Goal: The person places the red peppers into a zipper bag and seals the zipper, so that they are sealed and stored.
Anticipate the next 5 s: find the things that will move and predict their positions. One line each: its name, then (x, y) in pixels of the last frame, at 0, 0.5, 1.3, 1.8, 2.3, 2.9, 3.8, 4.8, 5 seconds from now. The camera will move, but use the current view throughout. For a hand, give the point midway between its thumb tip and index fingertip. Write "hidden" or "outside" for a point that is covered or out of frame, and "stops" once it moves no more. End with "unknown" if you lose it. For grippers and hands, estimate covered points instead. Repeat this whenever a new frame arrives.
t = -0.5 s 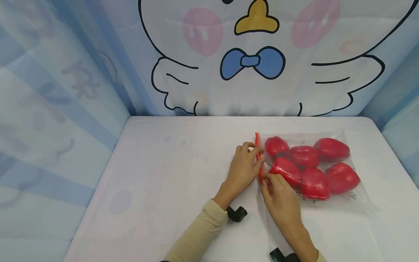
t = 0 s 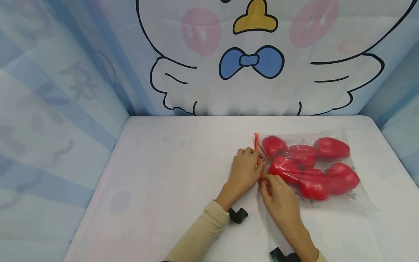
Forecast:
left hand: (264, 160) (262, 163) (269, 143) (267, 143) (266, 145) (263, 148) (258, 148) (279, 208) (278, 206)
right hand: (262, 182) (263, 182) (264, 183) (261, 182) (261, 181) (265, 183) (270, 187) (283, 212) (281, 211)

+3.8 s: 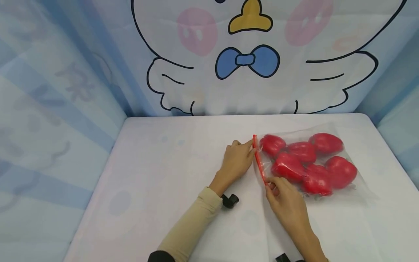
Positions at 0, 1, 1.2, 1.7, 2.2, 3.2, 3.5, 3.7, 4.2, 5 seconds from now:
left hand: (255, 146) (277, 205) (276, 204) (275, 203) (276, 204) (276, 199) (278, 198) (278, 196) (271, 181) (264, 163)
right hand: (267, 185) (281, 210) (279, 208) (272, 207) (273, 206) (275, 204) (276, 205) (276, 205) (275, 206) (275, 211)

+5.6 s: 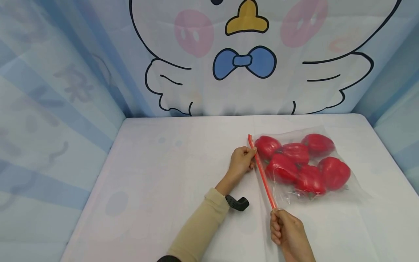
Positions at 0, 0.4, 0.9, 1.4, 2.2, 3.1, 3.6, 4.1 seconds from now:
left hand: (257, 153) (256, 151) (254, 153) (255, 154) (256, 155) (252, 145) (248, 140) (254, 170)
right hand: (273, 212) (270, 210) (267, 200) (264, 204) (261, 205) (263, 210) stops

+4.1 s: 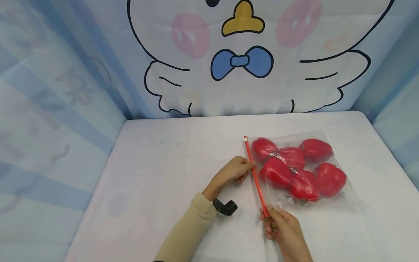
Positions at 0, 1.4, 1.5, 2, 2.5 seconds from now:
clear zipper bag of red peppers: (298, 171) (286, 165) (282, 162) (258, 150) (251, 150)
left hand: (253, 168) (239, 178) (237, 176) (217, 162) (209, 163)
right hand: (263, 207) (304, 194) (306, 191) (296, 178) (291, 175)

